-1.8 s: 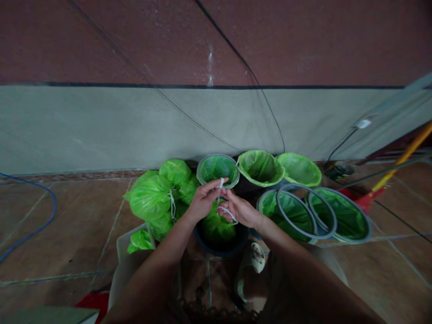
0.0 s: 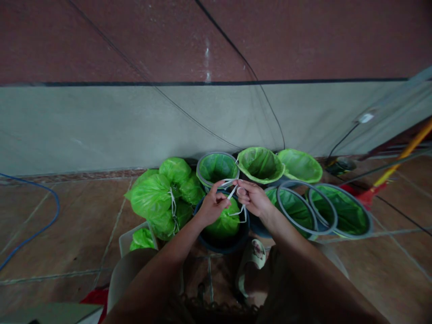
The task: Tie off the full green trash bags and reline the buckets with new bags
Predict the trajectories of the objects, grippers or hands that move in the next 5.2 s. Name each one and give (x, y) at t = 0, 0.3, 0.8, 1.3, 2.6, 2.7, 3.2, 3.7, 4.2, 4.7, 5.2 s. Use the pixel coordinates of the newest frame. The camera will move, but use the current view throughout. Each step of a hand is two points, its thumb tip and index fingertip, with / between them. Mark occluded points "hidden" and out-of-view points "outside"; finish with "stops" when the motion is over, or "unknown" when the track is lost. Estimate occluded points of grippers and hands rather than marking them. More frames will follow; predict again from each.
left hand: (230, 201)/(226, 183) (229, 204)/(231, 197) (222, 200)/(222, 191) (215, 196)/(213, 189) (224, 192)/(224, 198) (223, 192)/(223, 197) (223, 200)/(222, 199) (222, 204)/(223, 204) (221, 206)/(228, 207) (222, 204)/(232, 200) (223, 205)/(230, 205)
right hand: (237, 183)/(234, 184) (234, 185)/(231, 188) (232, 185)/(231, 187) (236, 187)/(236, 183) (228, 195)/(225, 184) (229, 196)/(224, 184) (226, 205)/(220, 187) (232, 190)/(231, 183) (243, 180)/(243, 178) (239, 186)/(239, 183) (228, 199)/(221, 198)

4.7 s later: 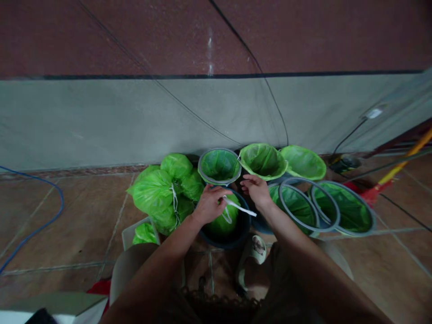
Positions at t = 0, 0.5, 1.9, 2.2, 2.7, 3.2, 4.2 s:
left hand: (224, 200)/(233, 196) (225, 201)/(231, 201) (224, 197)/(225, 199) (222, 194)/(223, 198) (213, 197)/(214, 202) (226, 191)/(223, 197) (226, 193)/(224, 195)
right hand: (241, 182)/(241, 179) (229, 195)/(223, 194) (243, 186)/(240, 187) (239, 185)/(237, 186) (246, 188)/(245, 186) (236, 184)/(233, 185) (225, 196)/(229, 203)

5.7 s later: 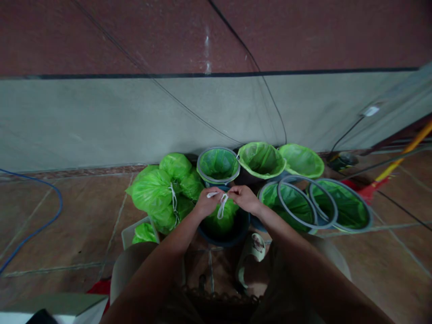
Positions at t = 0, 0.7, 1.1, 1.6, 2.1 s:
full green drawstring trash bag: (221, 215) (225, 212) (224, 215) (223, 213) (227, 209)
left hand: (224, 194)/(225, 197) (221, 214)/(223, 199) (225, 206)/(223, 211) (228, 196)/(222, 188) (218, 203)/(221, 207)
right hand: (227, 194)/(228, 199) (234, 195)/(232, 200) (226, 208)/(221, 193) (228, 198)/(228, 200) (225, 194)/(229, 193)

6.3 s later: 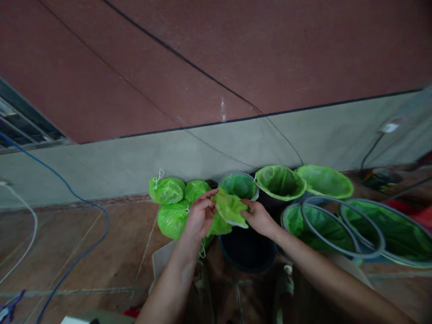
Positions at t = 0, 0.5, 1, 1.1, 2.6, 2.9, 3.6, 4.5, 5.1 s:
empty green trash bag: (229, 210) (243, 216) (239, 214) (238, 215) (243, 217) (246, 212) (250, 214) (256, 223) (262, 224)
left hand: (216, 204)/(217, 193) (206, 203)/(205, 196) (201, 196)/(201, 199) (212, 197)/(209, 205) unknown
right hand: (239, 212)/(235, 211) (277, 199)/(272, 199) (271, 203)/(269, 194) (260, 210)/(263, 192) (248, 210)/(251, 196) (237, 230)/(239, 224) (240, 227)/(238, 219) (244, 221)/(244, 224) (244, 216)/(241, 211)

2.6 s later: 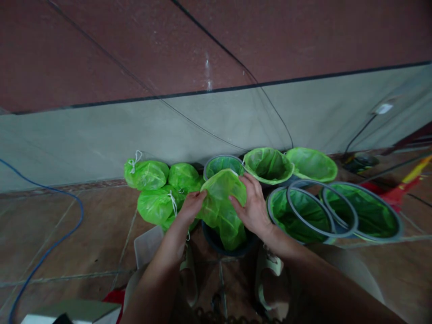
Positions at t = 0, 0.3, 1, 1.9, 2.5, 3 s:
empty green trash bag: (224, 205) (230, 199) (234, 201) (239, 211) (245, 212) (243, 215)
right hand: (231, 198)/(235, 182) (218, 218)/(220, 211) (222, 214)/(220, 206) (226, 208)/(227, 211) (227, 204)/(223, 198) (227, 206)/(230, 207)

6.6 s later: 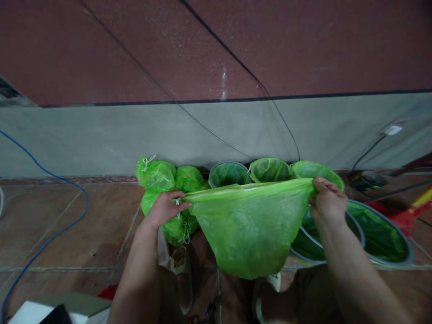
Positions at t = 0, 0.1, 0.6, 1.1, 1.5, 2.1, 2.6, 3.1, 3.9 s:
empty green trash bag: (248, 225) (248, 224) (239, 210) (233, 202) (243, 171) (217, 219) (179, 261) (204, 288) outside
left hand: (191, 203)/(187, 202) (189, 199)/(185, 201) (185, 192)/(183, 182) (175, 188)/(176, 187) (158, 160)/(157, 158) (156, 195)/(154, 192) (120, 260)/(141, 260) (132, 298)/(144, 283) (160, 296)/(165, 292)
right hand: (314, 180)/(317, 181) (313, 180)/(316, 181) (305, 181)/(310, 181) (307, 186)/(310, 184) (368, 144)/(382, 138) (280, 292)/(268, 291) outside outside (272, 274)/(278, 250)

